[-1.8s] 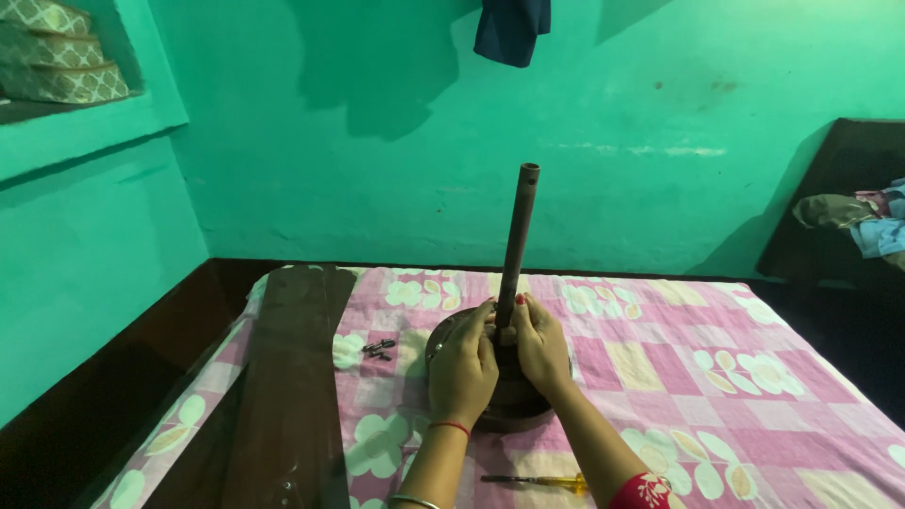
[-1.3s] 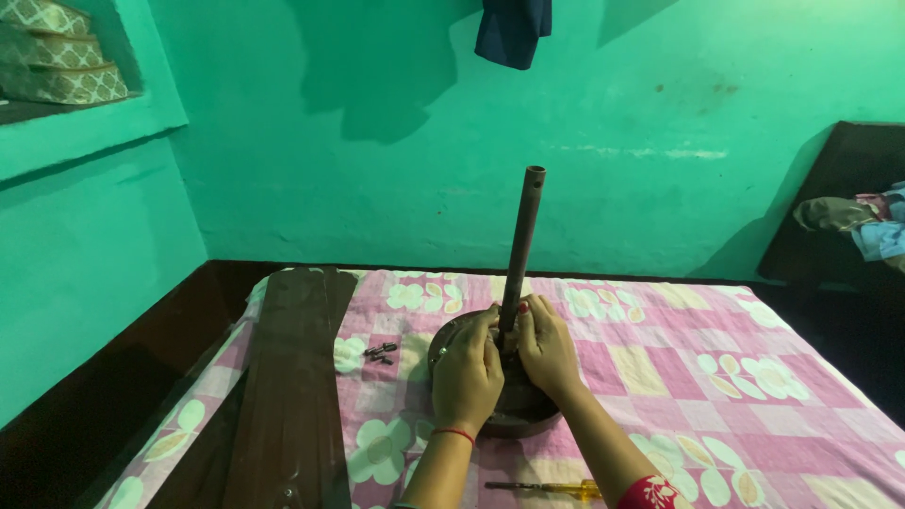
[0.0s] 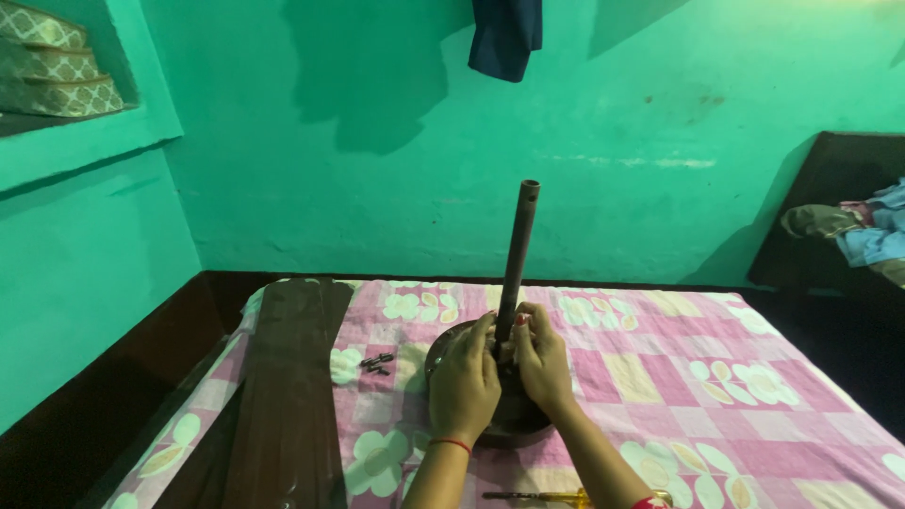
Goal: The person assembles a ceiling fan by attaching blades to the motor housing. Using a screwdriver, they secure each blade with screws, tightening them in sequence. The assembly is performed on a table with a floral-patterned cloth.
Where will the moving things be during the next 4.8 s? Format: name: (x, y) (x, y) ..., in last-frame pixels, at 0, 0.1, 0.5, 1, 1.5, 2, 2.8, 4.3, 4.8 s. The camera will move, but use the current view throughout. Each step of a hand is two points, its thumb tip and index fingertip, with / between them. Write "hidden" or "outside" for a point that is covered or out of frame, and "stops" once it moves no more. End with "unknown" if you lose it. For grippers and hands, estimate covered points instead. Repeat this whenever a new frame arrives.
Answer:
dark brown fan blade: (290, 396) (290, 396) (290, 396) (290, 396) (290, 396) (290, 396) (291, 424) (751, 283) (738, 394)
left hand: (484, 350)/(490, 313) (484, 349)/(491, 314) (470, 349)/(461, 311) (433, 370)/(424, 354) (452, 400)/(420, 390) (431, 386)/(416, 376) (344, 435)/(243, 423) (686, 400)/(750, 256) (693, 405)/(716, 352)
right hand: (518, 320)/(514, 313) (516, 321)/(513, 308) (524, 326)/(524, 311) (573, 391)/(556, 377) (562, 395)/(553, 383) (554, 400)/(565, 375) (365, 470)/(358, 432) (721, 373)/(716, 268) (767, 446)/(744, 344)

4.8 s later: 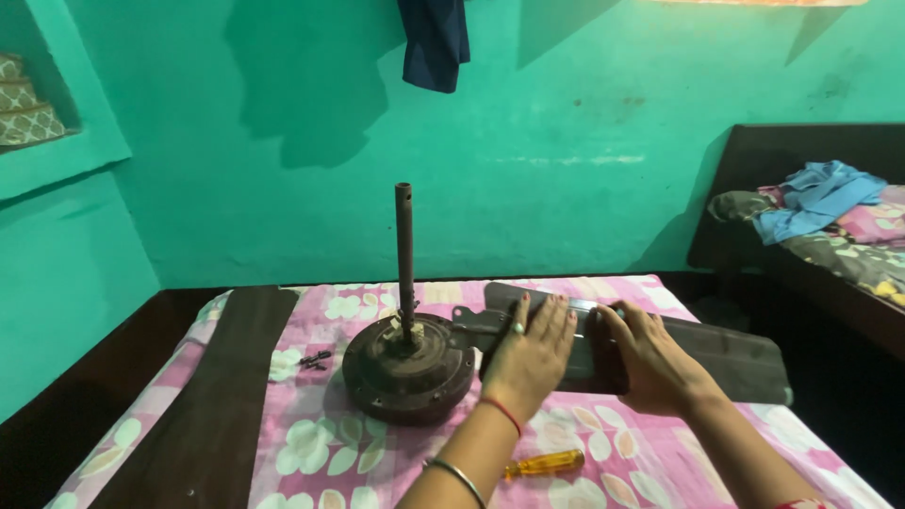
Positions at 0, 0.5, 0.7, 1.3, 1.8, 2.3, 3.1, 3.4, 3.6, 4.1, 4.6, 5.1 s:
dark brown fan blade: (622, 351) (645, 370) (636, 366) stops
yellow-handled screwdriver: (518, 468) (518, 468) (518, 468) (518, 468) (518, 468) (518, 468) (518, 468) (518, 468) (518, 468) (518, 468) (508, 462) (394, 350)
small dark screw: hidden hidden hidden hidden hidden hidden (286, 354) (302, 339) (368, 344) (499, 375) (500, 370) (469, 336)
left hand: (558, 356)/(572, 309) (554, 375)/(555, 343) (549, 372)/(547, 346) (520, 390)/(511, 360) (298, 361)/(296, 364) (290, 390)/(275, 361) (288, 377)/(262, 356) (301, 359)/(292, 344) (383, 389)/(378, 382) (455, 465)/(450, 454) (508, 463)/(504, 447) (387, 352)/(375, 336)
right hand: (619, 386)/(597, 300) (616, 387)/(597, 330) (612, 372)/(585, 328) (570, 390)/(555, 319) (369, 383)/(356, 366) (314, 351)/(300, 348) (297, 352)/(294, 346) (314, 351)/(307, 337) (380, 355)/(372, 343) (506, 389)/(501, 373) (513, 383)/(510, 364) (477, 335)/(475, 325)

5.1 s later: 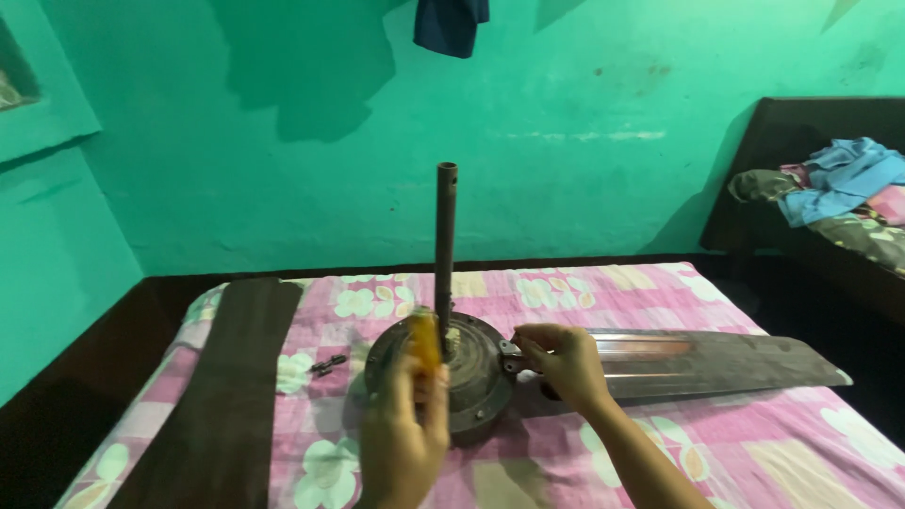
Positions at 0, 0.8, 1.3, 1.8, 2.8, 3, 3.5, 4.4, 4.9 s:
yellow-handled screwdriver: (428, 362) (371, 359) (373, 352) (485, 262) (518, 255) (519, 255) (522, 255) hidden hidden
left hand: (438, 375)/(422, 356) (382, 363)/(359, 338) (381, 359)/(354, 332) (498, 257)/(469, 214) (535, 250)/(519, 204) (532, 243)/(525, 191) (530, 236)/(523, 196) (538, 222)/(526, 190) (548, 223)/(536, 200)
right hand: (523, 343)/(519, 331) (509, 347)/(500, 342) (509, 348)/(503, 340) (504, 347)/(501, 345) stops

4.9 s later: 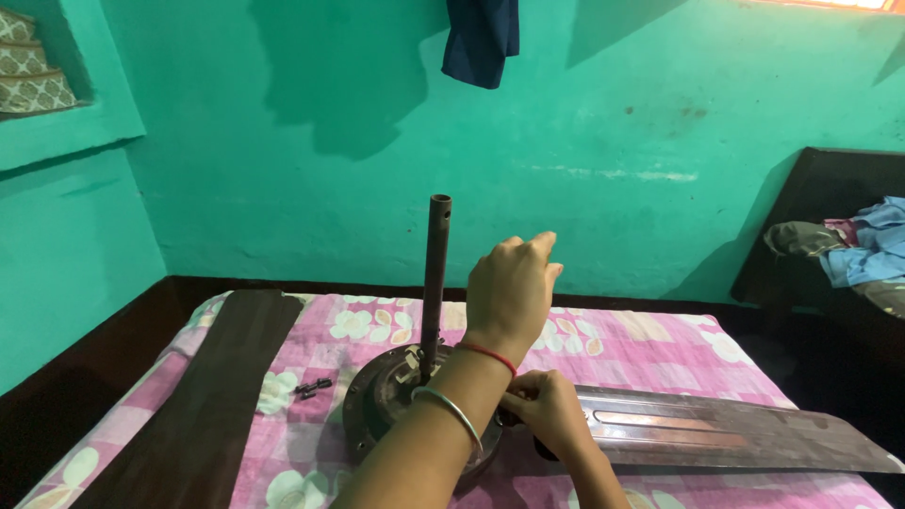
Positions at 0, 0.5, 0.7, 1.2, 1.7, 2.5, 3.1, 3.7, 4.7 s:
left hand: (556, 267)/(547, 242) (531, 266)/(528, 222) (543, 268)/(534, 229) (546, 271)/(539, 237) (551, 269)/(539, 238) (548, 263)/(547, 228) (551, 273)/(544, 236) (548, 266)/(541, 232) (560, 278)/(555, 244)
right hand: (500, 396)/(506, 394) (499, 395)/(502, 389) (500, 394)/(503, 388) (500, 396)/(507, 392) (501, 395)/(508, 393) (499, 393)/(501, 388) (500, 393)/(507, 389) (501, 392)/(508, 389) (683, 441)/(680, 441)

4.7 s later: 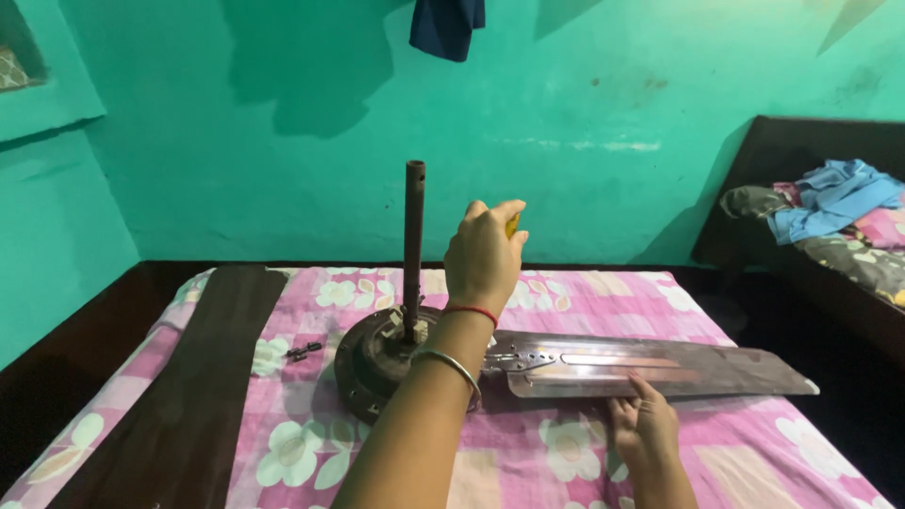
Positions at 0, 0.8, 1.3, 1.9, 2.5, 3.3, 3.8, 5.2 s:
dark brown fan blade: (651, 368) (684, 354) stops
yellow-handled screwdriver: (509, 240) (491, 265) (493, 238) (481, 267) (487, 251) (491, 252) stops
left hand: (521, 235)/(517, 204) (502, 231)/(495, 197) (504, 232)/(498, 205) (496, 217)/(493, 198) (499, 222)/(493, 197) (508, 238)/(497, 203) (509, 237)/(507, 204) (506, 244)/(500, 208)
right hand: (635, 380)/(633, 381) (610, 357)/(606, 363) stops

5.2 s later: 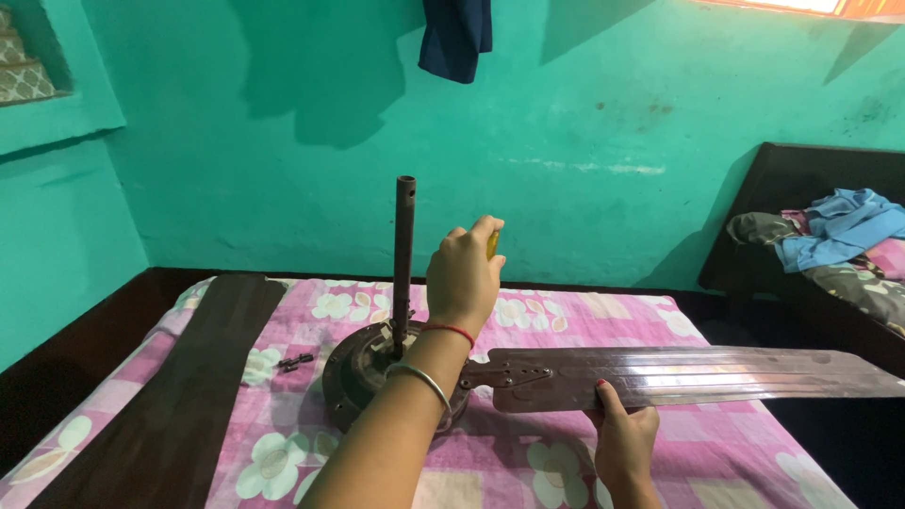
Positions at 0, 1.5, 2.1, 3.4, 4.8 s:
dark brown fan blade: (679, 376) (674, 379) (671, 378) (662, 385) (579, 355)
yellow-handled screwdriver: (489, 263) (464, 280) (406, 452) (412, 499) hidden
left hand: (500, 258)/(495, 221) (477, 256)/(469, 209) (441, 434)/(437, 419) (489, 488)/(469, 439) (268, 389)/(264, 364)
right hand: (605, 383)/(599, 380) (588, 386)/(589, 385) (557, 386)/(551, 392) (555, 388)/(539, 389) (313, 381)/(305, 370)

